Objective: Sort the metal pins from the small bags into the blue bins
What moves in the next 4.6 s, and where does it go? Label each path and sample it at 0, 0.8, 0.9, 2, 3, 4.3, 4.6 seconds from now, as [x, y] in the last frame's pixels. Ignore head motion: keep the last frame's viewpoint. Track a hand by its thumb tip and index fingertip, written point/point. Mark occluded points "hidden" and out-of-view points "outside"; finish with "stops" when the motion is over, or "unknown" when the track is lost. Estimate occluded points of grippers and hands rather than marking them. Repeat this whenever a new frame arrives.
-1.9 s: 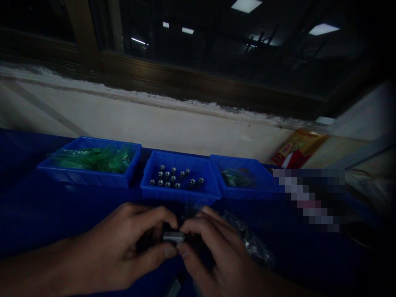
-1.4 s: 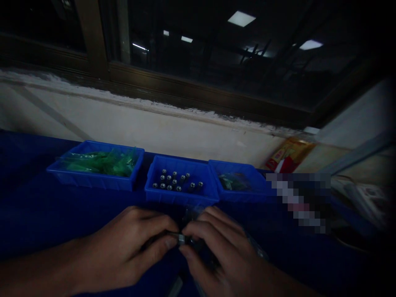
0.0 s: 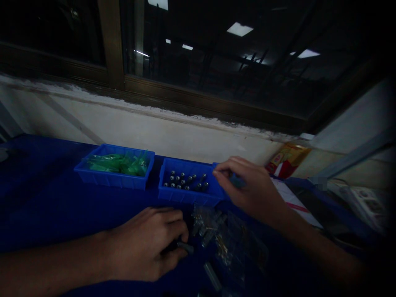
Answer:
silver metal pin: [185, 247] [195, 233] [193, 225] [191, 229] [192, 231] [193, 231] [192, 236]
left hand: [181, 250]/[188, 245] [188, 232]/[189, 235] [187, 237]/[192, 227] [185, 235]/[188, 231] [186, 242]/[192, 234] [185, 229]/[186, 236] [185, 228]/[180, 241]
right hand: [215, 176]/[212, 178] [199, 236]/[193, 230] [200, 230]/[195, 227] [199, 234]/[198, 236] [192, 235]/[196, 240] [195, 241]/[194, 227] [198, 242]/[194, 234]

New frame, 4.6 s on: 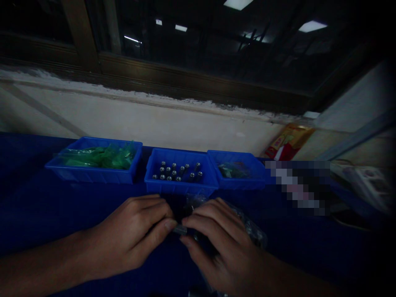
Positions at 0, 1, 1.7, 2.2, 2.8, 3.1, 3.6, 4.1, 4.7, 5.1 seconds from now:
silver metal pin: [179, 230] [197, 166] [192, 170] [191, 172] [191, 172] [192, 171] stops
left hand: [172, 221]/[168, 236] [179, 238]/[184, 236] [179, 240]/[183, 237] stops
right hand: [188, 235]/[183, 227] [199, 164]/[197, 163] [200, 165]/[196, 168] [201, 158]/[200, 161] [201, 160]/[194, 161] [200, 170]/[189, 168] [197, 169]/[191, 168] [194, 169]/[187, 167] [194, 166]/[194, 168] [196, 164]/[191, 163]

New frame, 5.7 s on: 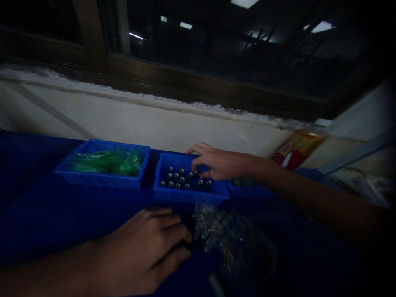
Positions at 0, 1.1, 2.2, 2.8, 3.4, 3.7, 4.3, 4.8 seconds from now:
silver metal pin: hidden hidden [193, 253] [192, 251] [204, 242] [201, 231] [210, 225] [200, 178]
left hand: [187, 252]/[192, 252] [190, 256]/[196, 240] [193, 261]/[193, 240] [191, 254]/[190, 245] [197, 231]/[192, 249] [196, 236]/[197, 234] [197, 231]/[193, 243] [195, 244]/[207, 226]
right hand: [203, 176]/[197, 175] [227, 167]/[220, 167] [205, 255]/[196, 245] [201, 258]/[198, 253] [208, 247]/[203, 240] [208, 239]/[205, 232] [225, 227]/[220, 223] [203, 179]/[199, 178]

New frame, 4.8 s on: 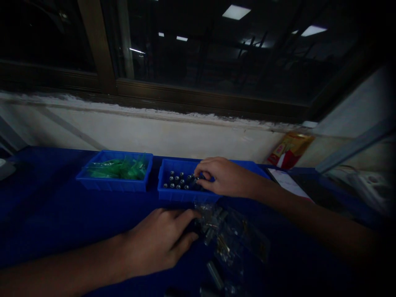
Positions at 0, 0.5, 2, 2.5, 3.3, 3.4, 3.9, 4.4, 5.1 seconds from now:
silver metal pin: hidden hidden [198, 231] [199, 230] [195, 233] [195, 232] [193, 242] [207, 169] [193, 174]
left hand: [194, 236]/[204, 221] [192, 231]/[191, 213] [192, 232]/[196, 235] [193, 239]/[197, 233] [192, 235]/[194, 239] [192, 231]/[193, 240] [191, 227]/[188, 249] [194, 235]/[199, 243] [193, 240]/[197, 247]
right hand: [199, 181]/[196, 180] [194, 184]/[189, 183] [206, 236]/[199, 231] [207, 232]/[201, 229] [207, 233]/[199, 232] [205, 234]/[198, 227] [206, 242]/[198, 238] [215, 169]/[209, 167] [202, 167]/[199, 171]

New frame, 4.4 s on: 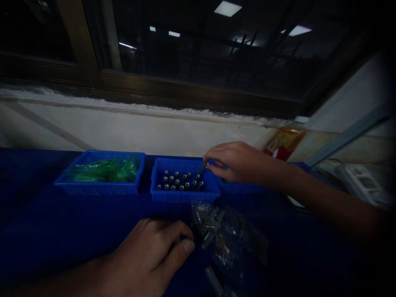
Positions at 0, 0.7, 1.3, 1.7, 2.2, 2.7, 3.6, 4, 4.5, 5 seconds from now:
silver metal pin: [204, 167] [189, 172] stops
left hand: [191, 240]/[198, 248] [191, 246]/[195, 253] [193, 247]/[197, 255] [192, 250]/[195, 258] [193, 248]/[196, 256] [193, 250]/[196, 258] [193, 249]/[197, 257] [193, 250]/[198, 257] stops
right hand: [212, 167]/[206, 165] [198, 165]/[196, 169] [202, 166]/[189, 171] [200, 166]/[187, 173] [199, 165]/[187, 174] [200, 165]/[187, 172] [211, 168]/[203, 179] [206, 175]/[201, 181] [207, 178]/[205, 186] [215, 184]/[209, 192]

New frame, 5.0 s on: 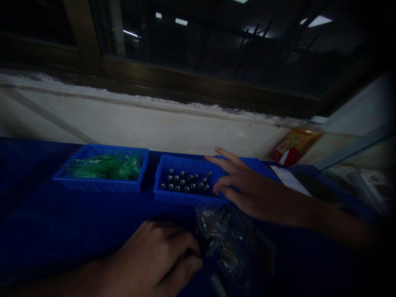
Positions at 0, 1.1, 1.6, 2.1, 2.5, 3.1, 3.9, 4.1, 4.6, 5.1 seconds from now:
gray metal piece: hidden outside outside outside outside outside [174, 286] outside [181, 290] [174, 293]
left hand: [196, 260]/[202, 264] [192, 240]/[191, 240] outside [163, 277]/[163, 267] outside/[167, 278] outside outside/[171, 290] outside outside outside/[176, 292]
right hand: [223, 187]/[215, 195] [220, 250]/[212, 234] [240, 274]/[226, 264] outside outside unknown

